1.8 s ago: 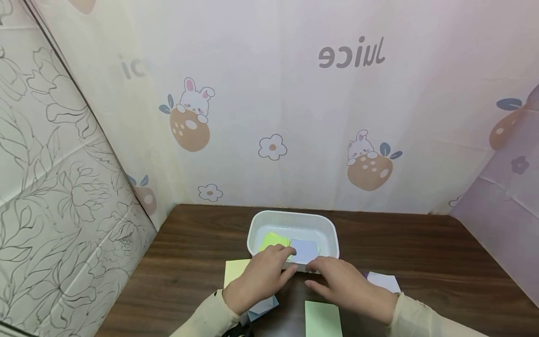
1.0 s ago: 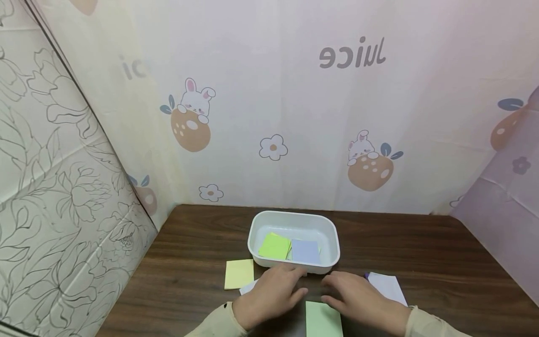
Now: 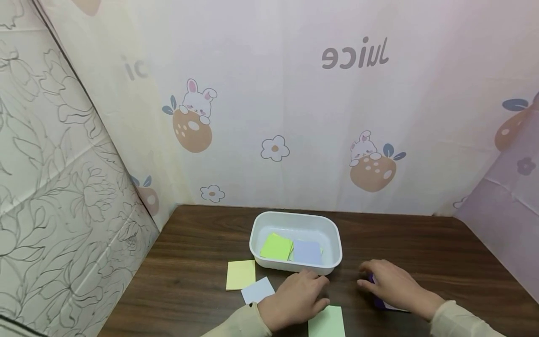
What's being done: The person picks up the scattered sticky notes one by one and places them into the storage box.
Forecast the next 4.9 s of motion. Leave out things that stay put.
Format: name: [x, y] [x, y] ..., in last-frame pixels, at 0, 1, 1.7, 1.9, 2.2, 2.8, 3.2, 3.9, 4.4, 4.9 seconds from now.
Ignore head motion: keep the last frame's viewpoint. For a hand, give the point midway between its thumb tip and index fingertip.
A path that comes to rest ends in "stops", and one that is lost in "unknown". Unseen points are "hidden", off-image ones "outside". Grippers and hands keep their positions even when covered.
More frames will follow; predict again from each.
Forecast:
purple sticky note pad: [388, 301] [391, 295] [392, 295] [391, 295] [392, 296] [389, 286] [387, 279] [383, 273] [382, 269] [379, 266]
left hand: [337, 296] [340, 296] [339, 294] [339, 294] [341, 293] [345, 293] [347, 291] [352, 286] [352, 282] [352, 276]
right hand: [367, 281] [383, 290] [386, 286] [387, 280] [386, 278] [385, 271] [385, 267] [382, 259] [380, 255] [375, 251]

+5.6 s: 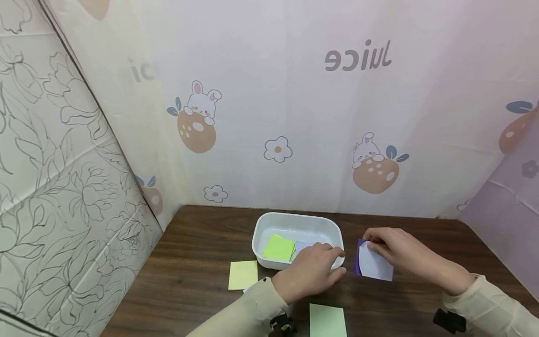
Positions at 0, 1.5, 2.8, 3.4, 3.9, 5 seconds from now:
purple sticky note pad: [374, 260] [352, 250] [337, 245] [331, 244] [328, 244] [321, 250]
left hand: [353, 265] [335, 254] [319, 246] [314, 242] [312, 242] [308, 242]
right hand: [373, 246] [353, 237] [338, 233] [332, 232] [328, 233] [321, 239]

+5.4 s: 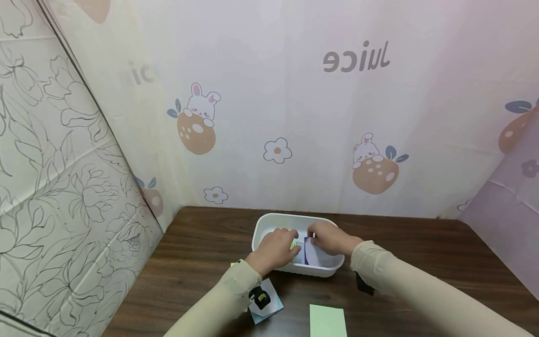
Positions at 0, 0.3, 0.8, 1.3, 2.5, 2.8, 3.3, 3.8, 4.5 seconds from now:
right hand: [318, 242] [318, 244] [316, 248] [314, 250] [312, 246] [311, 247] [312, 248] [315, 252] [312, 261]

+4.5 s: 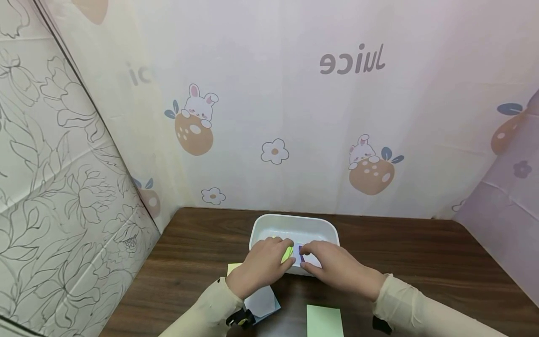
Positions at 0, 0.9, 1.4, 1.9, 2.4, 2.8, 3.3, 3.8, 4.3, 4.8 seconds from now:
left hand: [302, 254] [297, 263] [291, 267] [283, 274] [273, 278] [265, 275] [259, 268] [254, 269] [253, 274] [251, 277]
right hand: [309, 261] [304, 277] [301, 283] [299, 286] [295, 290] [290, 293] [285, 295] [281, 299] stops

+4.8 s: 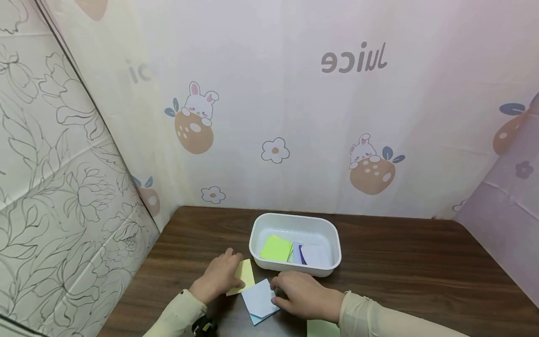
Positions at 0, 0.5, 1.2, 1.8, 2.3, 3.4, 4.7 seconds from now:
pale yellow sticky note pad: [242, 277] [239, 280] [232, 275] [228, 269] [228, 267] [239, 263] [256, 261]
left hand: [251, 276] [247, 269] [241, 261] [237, 257] [235, 255] [238, 252] [247, 248]
right hand: [279, 299] [278, 299] [274, 296] [271, 295] [272, 294] [273, 290] [282, 287]

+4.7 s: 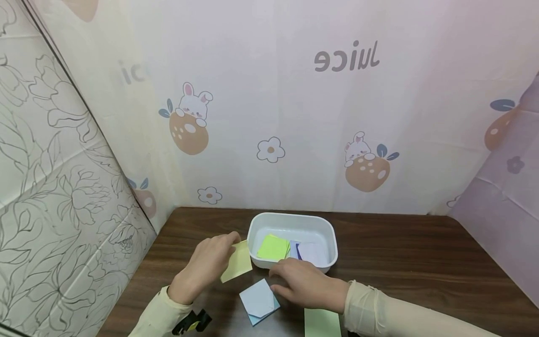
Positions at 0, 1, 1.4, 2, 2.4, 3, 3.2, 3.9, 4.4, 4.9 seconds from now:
pale yellow sticky note pad: [237, 261] [245, 260] [247, 258] [253, 254] [257, 254] [262, 252] [264, 250] [268, 245] [271, 241] [275, 239]
left hand: [243, 248] [253, 247] [255, 244] [260, 241] [264, 241] [270, 238] [271, 237] [274, 231] [278, 226] [283, 225]
right hand: [279, 286] [284, 287] [285, 287] [290, 281] [292, 275] [298, 268] [299, 265] [302, 258] [305, 256] [307, 254]

